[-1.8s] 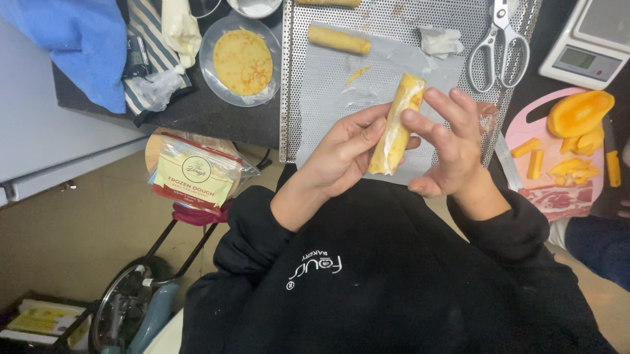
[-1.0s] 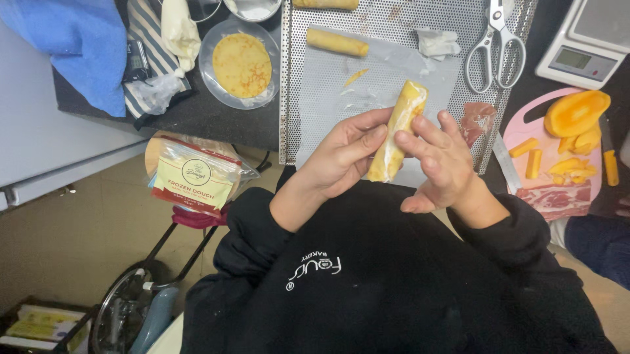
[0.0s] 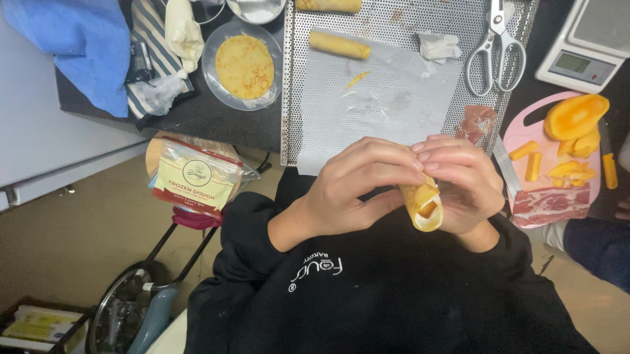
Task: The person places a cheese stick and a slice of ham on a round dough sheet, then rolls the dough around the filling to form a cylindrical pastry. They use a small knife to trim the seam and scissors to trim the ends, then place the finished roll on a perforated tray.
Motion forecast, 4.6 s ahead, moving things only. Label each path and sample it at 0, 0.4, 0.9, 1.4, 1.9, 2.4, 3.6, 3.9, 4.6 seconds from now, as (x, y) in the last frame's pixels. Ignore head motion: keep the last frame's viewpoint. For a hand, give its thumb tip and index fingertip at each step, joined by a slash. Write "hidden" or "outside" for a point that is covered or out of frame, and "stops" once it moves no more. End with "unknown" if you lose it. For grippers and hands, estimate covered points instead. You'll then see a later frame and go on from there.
cream-filled yellow crepe roll: (421, 202) (419, 208) (386, 131) (370, 103) (364, 101) (363, 99) (376, 103) stops
left hand: (413, 202)/(418, 177) (416, 213)/(427, 185) (386, 135)/(385, 109) (360, 103)/(359, 87) (366, 104)/(355, 85) (364, 101)/(360, 88) (388, 120)/(376, 91) (378, 112)/(377, 96) (370, 110)/(372, 81)
right hand: (398, 186)/(429, 161) (404, 194)/(420, 169) (394, 153)/(396, 128) (376, 133)/(386, 106) (369, 123)/(383, 107) (368, 127)/(400, 91) (375, 120)/(419, 77) (372, 126)/(420, 78) (376, 125)/(436, 70)

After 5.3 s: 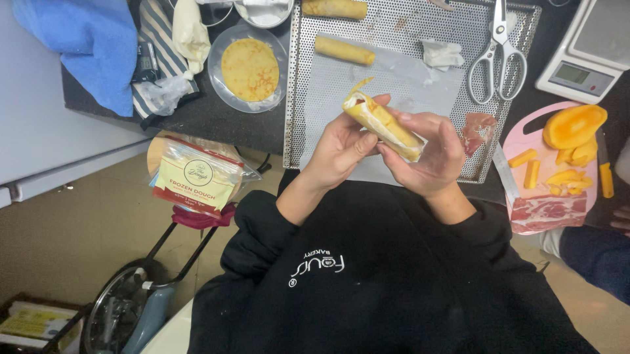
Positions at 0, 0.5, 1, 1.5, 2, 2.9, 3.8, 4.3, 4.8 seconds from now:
cream-filled yellow crepe roll: (384, 127) (390, 178) (376, 130) (356, 119) (332, 124) (363, 124) (336, 115) (319, 129) (292, 132)
crumpled white tissue: (442, 54) (442, 54) (442, 54) (442, 54) (436, 46) (412, 100) (433, 84) hidden hidden
left hand: (375, 137)/(384, 101) (377, 152)/(382, 165) (379, 139)/(386, 116) (353, 122)/(359, 104) (329, 124)/(334, 108) (360, 124)/(368, 101) (329, 109)/(337, 94) (314, 129)/(314, 107) (288, 133)/(288, 112)
right hand: (384, 144)/(443, 123) (406, 186)/(423, 141) (412, 129)/(424, 82) (413, 106)/(423, 77) (440, 47)/(439, 34) (411, 106)/(429, 91) (435, 66)/(440, 64) unknown

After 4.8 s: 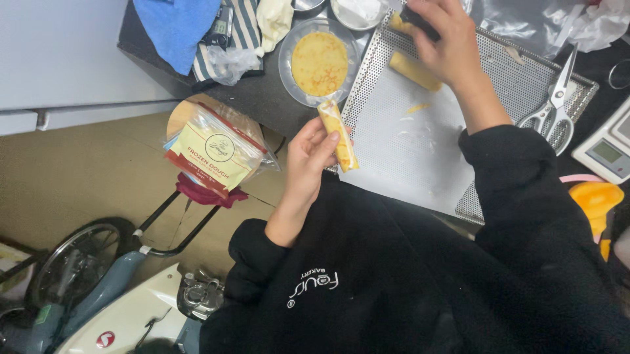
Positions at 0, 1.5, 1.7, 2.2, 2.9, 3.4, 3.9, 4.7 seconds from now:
cream-filled yellow crepe roll: (338, 135) (351, 129) (362, 142) (389, 161) (386, 157) (381, 149) (384, 154) (385, 141)
black-handled metal spatula: (408, 17) (430, 55) (484, 60) (501, 139) (489, 148) (477, 167) (480, 158) (486, 143)
left hand: (335, 135)/(337, 115) (346, 128)/(352, 107) (362, 142)/(365, 113) (394, 168)/(390, 128) (376, 158)/(390, 121) (372, 148)/(382, 109) (370, 154)/(388, 116) (380, 151)/(381, 110)
right hand: (411, 26)/outside (449, 65)/(446, 76) (509, 94)/(502, 81) (544, 154)/(547, 132) (533, 159)/(537, 140) (510, 172)/(514, 154) (505, 168)/(511, 153) (516, 162)/(519, 149)

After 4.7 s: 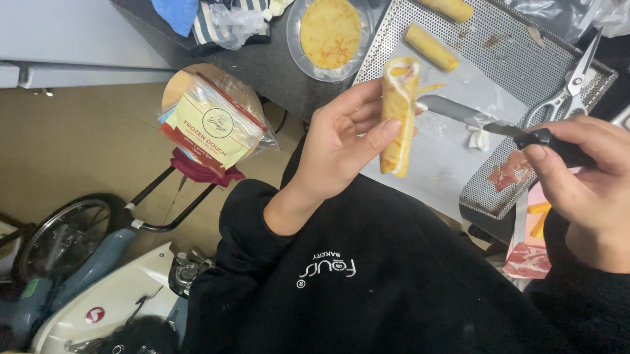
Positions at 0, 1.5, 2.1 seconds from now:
cream-filled yellow crepe roll: (399, 117) (350, 92) (369, 89)
black-handled metal spatula: (500, 127) (449, 19) (506, 51)
left hand: (393, 127)/(396, 83) (347, 94)/(345, 58) (358, 91)/(371, 58)
right hand: (530, 148)/(534, 135) (469, 49)/(466, 26) (536, 91)/(536, 75)

